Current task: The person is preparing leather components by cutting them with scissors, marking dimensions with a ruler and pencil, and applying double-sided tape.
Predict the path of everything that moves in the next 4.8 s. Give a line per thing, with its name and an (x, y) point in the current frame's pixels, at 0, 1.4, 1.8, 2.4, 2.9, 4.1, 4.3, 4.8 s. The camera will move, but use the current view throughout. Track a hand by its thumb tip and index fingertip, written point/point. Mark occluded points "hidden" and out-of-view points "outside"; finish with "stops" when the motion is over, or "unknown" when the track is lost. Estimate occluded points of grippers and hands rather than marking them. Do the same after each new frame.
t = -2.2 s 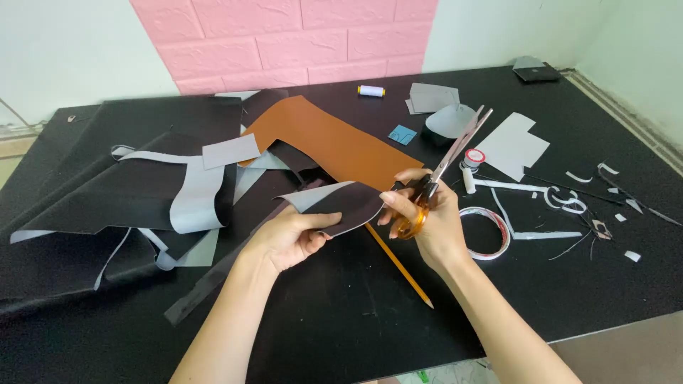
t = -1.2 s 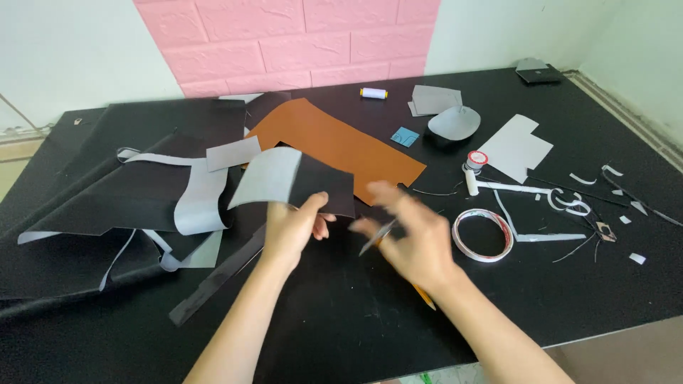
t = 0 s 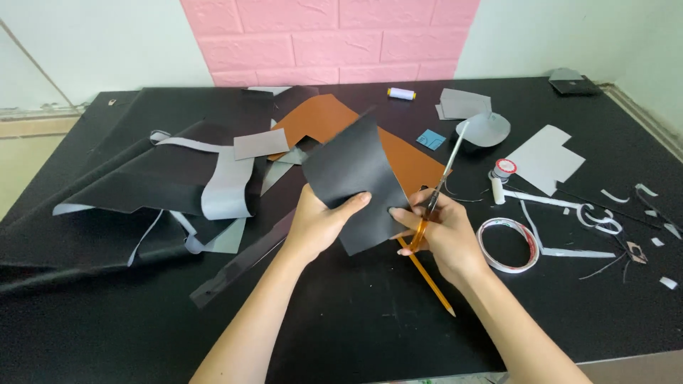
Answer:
black and grey rectangular leather piece: (355, 181) (363, 196) (366, 196) (368, 196) (281, 135) (289, 133) (290, 135) (341, 165)
orange-handled scissors: (435, 195) hidden hidden (437, 198) (404, 205) (389, 219) (392, 214) (439, 188)
right hand: (392, 213)/(402, 209) (400, 224)/(404, 211) (405, 223)/(408, 206) (392, 214)/(398, 202) (382, 221)/(389, 208) (375, 232)/(370, 222) (378, 225)/(374, 217) (397, 211)/(409, 190)

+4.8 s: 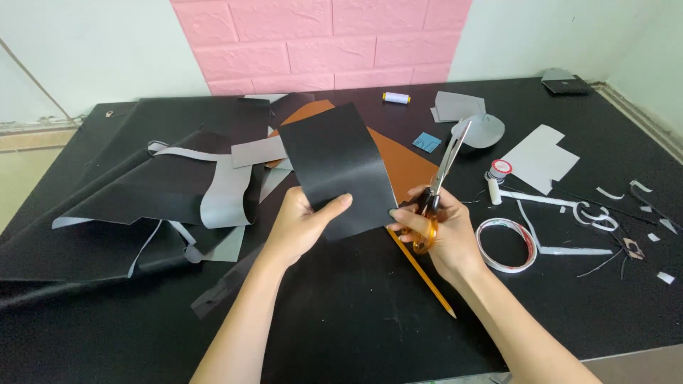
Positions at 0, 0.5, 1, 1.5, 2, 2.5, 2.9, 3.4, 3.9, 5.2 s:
black and grey rectangular leather piece: (338, 171) (337, 265) (346, 203) (323, 240) (314, 286) stops
orange-handled scissors: (435, 190) (432, 198) (458, 191) (428, 214) (415, 218) (432, 230) stops
yellow pencil: (422, 273) (422, 273) (422, 273) (422, 273) (422, 273) (422, 273) (415, 262) (449, 226) (435, 255) (429, 274)
translucent purple ruler: (235, 279) (235, 279) (235, 279) (235, 279) (282, 252) (301, 296) (371, 321) (374, 311) (369, 304) (367, 303)
left hand: (346, 201)/(349, 189) (347, 245)/(360, 226) (246, 159)/(323, 170) (320, 242)/(300, 214) (280, 250)/(262, 237) (293, 263)/(305, 226) (362, 293)/(362, 260) (380, 322)/(361, 247) stops
right hand: (395, 214)/(406, 193) (397, 232)/(393, 205) (413, 203)/(419, 192) (418, 230)/(436, 203) (409, 251)/(402, 227) (358, 310)/(359, 270) (412, 271)/(431, 273) (407, 218)/(401, 223) (392, 235)/(392, 249) (388, 243)/(388, 254)

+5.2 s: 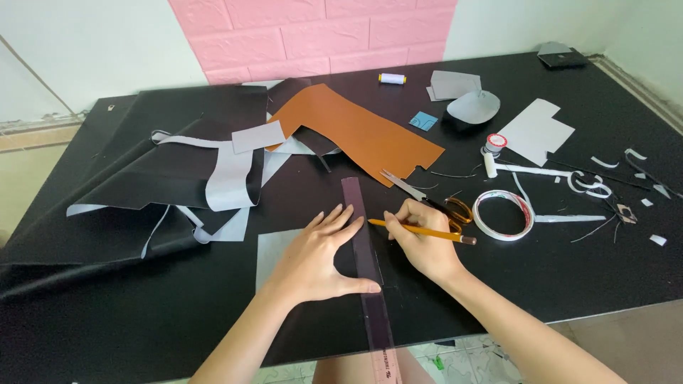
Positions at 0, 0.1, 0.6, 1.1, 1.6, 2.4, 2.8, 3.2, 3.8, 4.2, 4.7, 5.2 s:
yellow pencil: (423, 231) (422, 232) (434, 266) (450, 282) (449, 272) (436, 240) (422, 216) (420, 221) (438, 249) (413, 229) (427, 225) (427, 225)
translucent purple ruler: (367, 271) (367, 271) (367, 271) (367, 271) (367, 271) (367, 271) (367, 271) (367, 271) (367, 271) (329, 248) (313, 240) (254, 224)
left hand: (380, 289)/(363, 221) (379, 290)/(364, 220) (380, 291)/(363, 220) (380, 286)/(364, 218) (379, 285)/(364, 218) (382, 289)/(364, 220) (381, 290)/(363, 220) (381, 289)/(363, 220) (380, 290)/(363, 221) (332, 252)/(354, 215) (298, 238)/(324, 214) (280, 228)/(298, 211)
right hand: (387, 216)/(387, 227) (387, 216)/(387, 227) (394, 242)/(398, 261) (405, 260)/(420, 284) (389, 261)/(407, 284) (386, 232)/(396, 257) (378, 204)/(384, 224) (378, 205)/(382, 224) (388, 247)/(401, 272) (395, 232)/(416, 257) (367, 268)/(361, 246) (367, 279)/(363, 248)

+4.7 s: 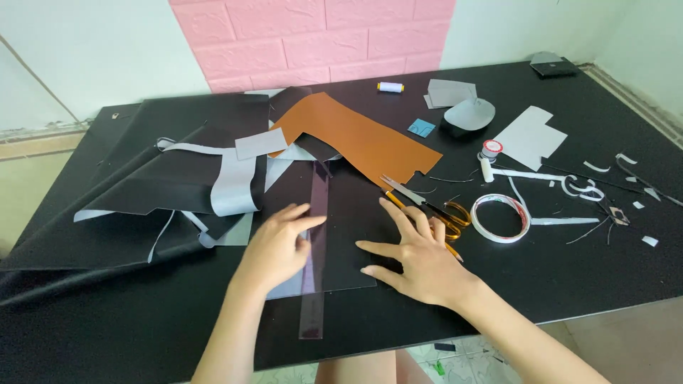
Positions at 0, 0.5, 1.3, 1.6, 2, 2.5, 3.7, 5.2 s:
black and grey rectangular leather piece: (317, 265) (317, 265) (334, 247) (347, 221) (347, 219) (376, 163) (304, 151) (288, 157)
orange-handled scissors: (427, 205) (427, 205) (436, 206) (424, 167) (406, 169) (446, 148) (380, 182) (370, 190)
translucent purple ruler: (316, 243) (258, 228) (239, 217) stops
left hand: (301, 241)/(326, 218) (283, 232)/(300, 215) (347, 205)/(352, 197) (362, 180)/(370, 171) (293, 152)/(337, 174) (333, 220)/(383, 188) (350, 165)/(352, 168) (336, 161)/(338, 177)
right hand: (369, 270)/(362, 249) (369, 280)/(364, 251) (451, 229)/(447, 204) (413, 182)/(411, 178) (382, 199)/(388, 181) (412, 167)/(427, 154) (376, 195)/(365, 211) (367, 214)/(354, 194)

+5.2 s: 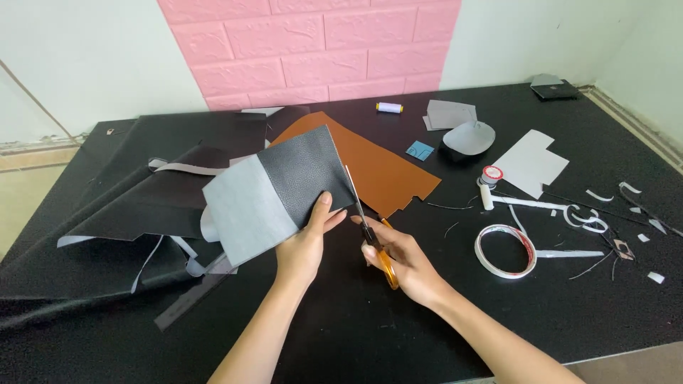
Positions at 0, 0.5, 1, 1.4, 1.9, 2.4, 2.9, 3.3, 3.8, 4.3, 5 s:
black and grey rectangular leather piece: (280, 192) (278, 192) (281, 193) (283, 193) (278, 193) (287, 195) (287, 196) (295, 195) (296, 197) stops
left hand: (330, 193)/(333, 206) (329, 194)/(332, 206) (332, 193)/(336, 206) (335, 191)/(339, 205) (330, 192)/(337, 207) (337, 194)/(344, 211) (337, 198)/(343, 215) (343, 197)/(347, 216) (345, 203)/(347, 221) (344, 203)/(348, 222) (351, 208)/(348, 222)
right hand: (362, 248)/(350, 225) (362, 249)/(356, 220) (370, 249)/(347, 230) (367, 250)/(352, 227) (363, 249)/(356, 220) (366, 244)/(353, 238) (365, 248)/(358, 217) (373, 244)/(353, 229) (367, 245)/(358, 215) (375, 243)/(352, 231) (369, 243)/(361, 211)

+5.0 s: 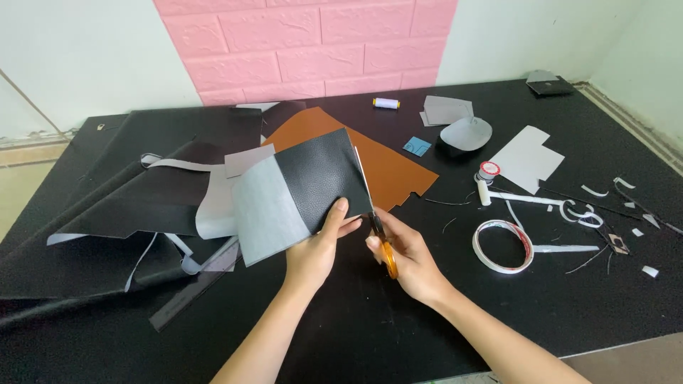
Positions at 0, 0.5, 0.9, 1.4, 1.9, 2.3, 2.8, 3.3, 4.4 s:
black and grey rectangular leather piece: (299, 195) (303, 196) (304, 197) (303, 196) (311, 201) (310, 199) (318, 202) (314, 201) (326, 205)
orange-handled scissors: (375, 214) (379, 215) (379, 214) (378, 214) (382, 211) (381, 209) (388, 208) (385, 206) (394, 204)
left hand: (350, 204)/(346, 218) (353, 204)/(350, 220) (355, 200)/(354, 216) (355, 199)/(354, 215) (363, 199)/(370, 219) (363, 206)/(358, 220) (363, 211)/(362, 223) (367, 210)/(365, 217) (372, 220)/(374, 220)
right hand: (368, 239)/(360, 207) (375, 238)/(354, 227) (371, 236)/(360, 203) (369, 235)/(360, 208) (373, 233)/(362, 203) (372, 234)/(365, 203) (380, 229)/(368, 199) (376, 231)/(371, 200) (385, 223)/(372, 204)

